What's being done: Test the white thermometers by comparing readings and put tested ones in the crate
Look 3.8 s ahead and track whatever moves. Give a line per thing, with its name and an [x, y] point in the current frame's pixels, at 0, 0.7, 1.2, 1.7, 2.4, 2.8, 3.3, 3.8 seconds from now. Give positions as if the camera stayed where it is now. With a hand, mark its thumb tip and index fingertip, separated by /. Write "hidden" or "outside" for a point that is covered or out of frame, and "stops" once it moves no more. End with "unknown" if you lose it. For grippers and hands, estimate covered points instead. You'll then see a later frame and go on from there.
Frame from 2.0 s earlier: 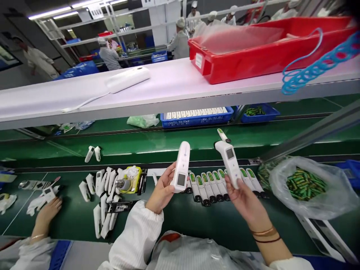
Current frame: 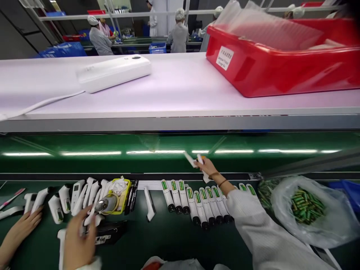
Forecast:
left hand: [95, 218]/[91, 202] outside/[167, 255] outside/[159, 255] outside/[161, 242] outside/[157, 241] outside/[155, 268] outside unknown
right hand: [194, 162]/[196, 161] [214, 267]/[222, 265] outside outside/[194, 266] outside outside outside unknown

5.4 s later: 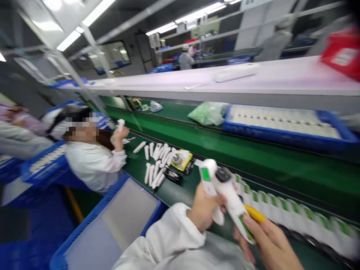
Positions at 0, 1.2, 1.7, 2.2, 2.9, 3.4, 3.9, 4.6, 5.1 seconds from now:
white thermometer: [210, 187] [224, 190] [231, 203] [236, 211] [230, 211] [212, 209] [204, 213] [241, 214] [245, 215]
white thermometer: [233, 202] [257, 207] [265, 221] [263, 226] [257, 226] [244, 224] [241, 231] [268, 228] [276, 230]
left hand: [228, 198]/[229, 188] [246, 203]/[234, 189] [237, 203]/[239, 202] [244, 212]/[230, 184] [239, 210]/[226, 187] [220, 207]/[211, 189] [208, 205]/[207, 202] [248, 224]/[230, 183] [251, 226]/[235, 183]
right hand: [238, 214]/[234, 233] [271, 221]/[243, 216] [272, 223]/[253, 219] [262, 223]/[248, 215] [254, 222]/[249, 227] [240, 219]/[240, 223] [238, 222]/[237, 228] [260, 231]/[252, 215] [277, 237]/[259, 220]

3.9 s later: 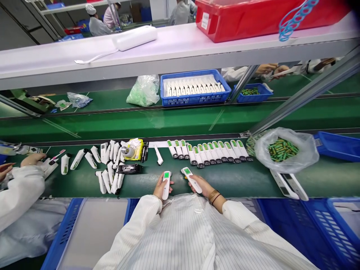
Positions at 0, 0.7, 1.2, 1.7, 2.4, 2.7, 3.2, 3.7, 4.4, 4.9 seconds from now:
white thermometer: [166, 184] [175, 175] [175, 175] [173, 175] [171, 174] [173, 173] [180, 173] [179, 172] [183, 171] [185, 170]
white thermometer: [191, 180] [192, 173] [194, 173] [195, 171] [202, 165] [207, 185] [202, 187] [198, 180] [202, 180] [202, 180]
left hand: [167, 177]/[167, 174] [179, 180]/[165, 154] [178, 182]/[165, 152] [178, 182]/[164, 152] [173, 180]/[160, 152] [174, 179]/[160, 152] [181, 180]/[165, 153] [180, 176]/[167, 155] [184, 175]/[171, 155] [185, 175]/[174, 153]
right hand: [188, 175]/[189, 179] [187, 179]/[183, 170] [193, 178]/[186, 171] [193, 171]/[184, 168] [196, 174]/[194, 170] [187, 188]/[186, 186] [182, 193]/[177, 180] [188, 189]/[185, 182] [186, 188]/[182, 177] [188, 189]/[183, 178]

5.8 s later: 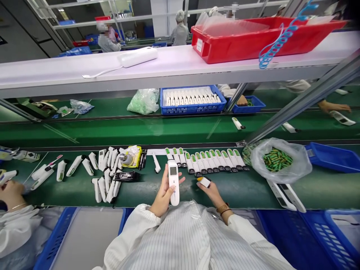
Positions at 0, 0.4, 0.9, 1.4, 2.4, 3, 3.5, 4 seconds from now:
white thermometer: [174, 182] [172, 185] [175, 183] [179, 183] [168, 181] [173, 178] [169, 170] [172, 132]
white thermometer: [204, 181] [202, 184] [201, 184] [210, 183] [205, 195] [268, 166] [225, 201] [245, 183]
left hand: [174, 183]/[166, 165] [173, 185]/[166, 168] [174, 185]/[168, 168] [180, 184]/[170, 168] [169, 186]/[165, 176] [172, 182]/[168, 173] [171, 175]/[162, 165] [172, 135]/[171, 130]
right hand: [197, 184]/[200, 180] [202, 181]/[208, 181] [204, 181]/[206, 182] [216, 176]/[214, 180] [208, 198]/[208, 196] [262, 170]/[264, 166] [227, 206]/[226, 200] [245, 189]/[242, 183]

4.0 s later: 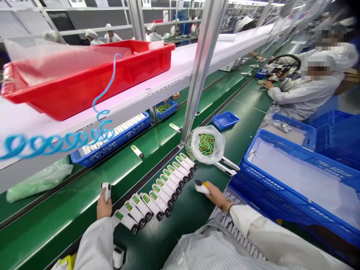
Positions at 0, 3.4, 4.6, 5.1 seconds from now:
white thermometer: [202, 187] [210, 195] stops
white thermometer: [137, 151] outside hidden hidden
white thermometer: [175, 127] outside hidden hidden
left hand: [110, 195]/[105, 188] outside/[119, 265] outside outside
right hand: [206, 192]/[201, 187] [147, 253]/[150, 255] outside outside

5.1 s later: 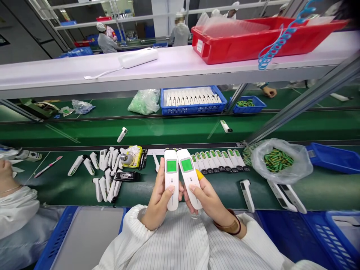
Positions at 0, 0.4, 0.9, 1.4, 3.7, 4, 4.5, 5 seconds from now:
white thermometer: [171, 178] [169, 177] [167, 177] [168, 177] [179, 168] [183, 159] [184, 139] [196, 128]
white thermometer: [190, 178] [186, 177] [181, 178] [182, 179] [194, 171] [197, 165] [192, 148] [201, 126]
white thermometer: [226, 126] [226, 126] [226, 126] [226, 126] [226, 126] [226, 126] [226, 126] [175, 110]
left hand: [172, 184]/[160, 160] [170, 182]/[158, 160] [179, 184]/[155, 159] [180, 184]/[155, 159] [179, 169]/[169, 150] [182, 162]/[175, 145] [185, 144]/[181, 134] [181, 132]/[180, 128]
right hand: [189, 183]/[184, 181] [186, 186]/[181, 184] [179, 193]/[184, 203] [179, 196]/[185, 203] [195, 178]/[185, 176] [197, 172]/[189, 170] [191, 150]/[186, 149] [200, 131]/[199, 131]

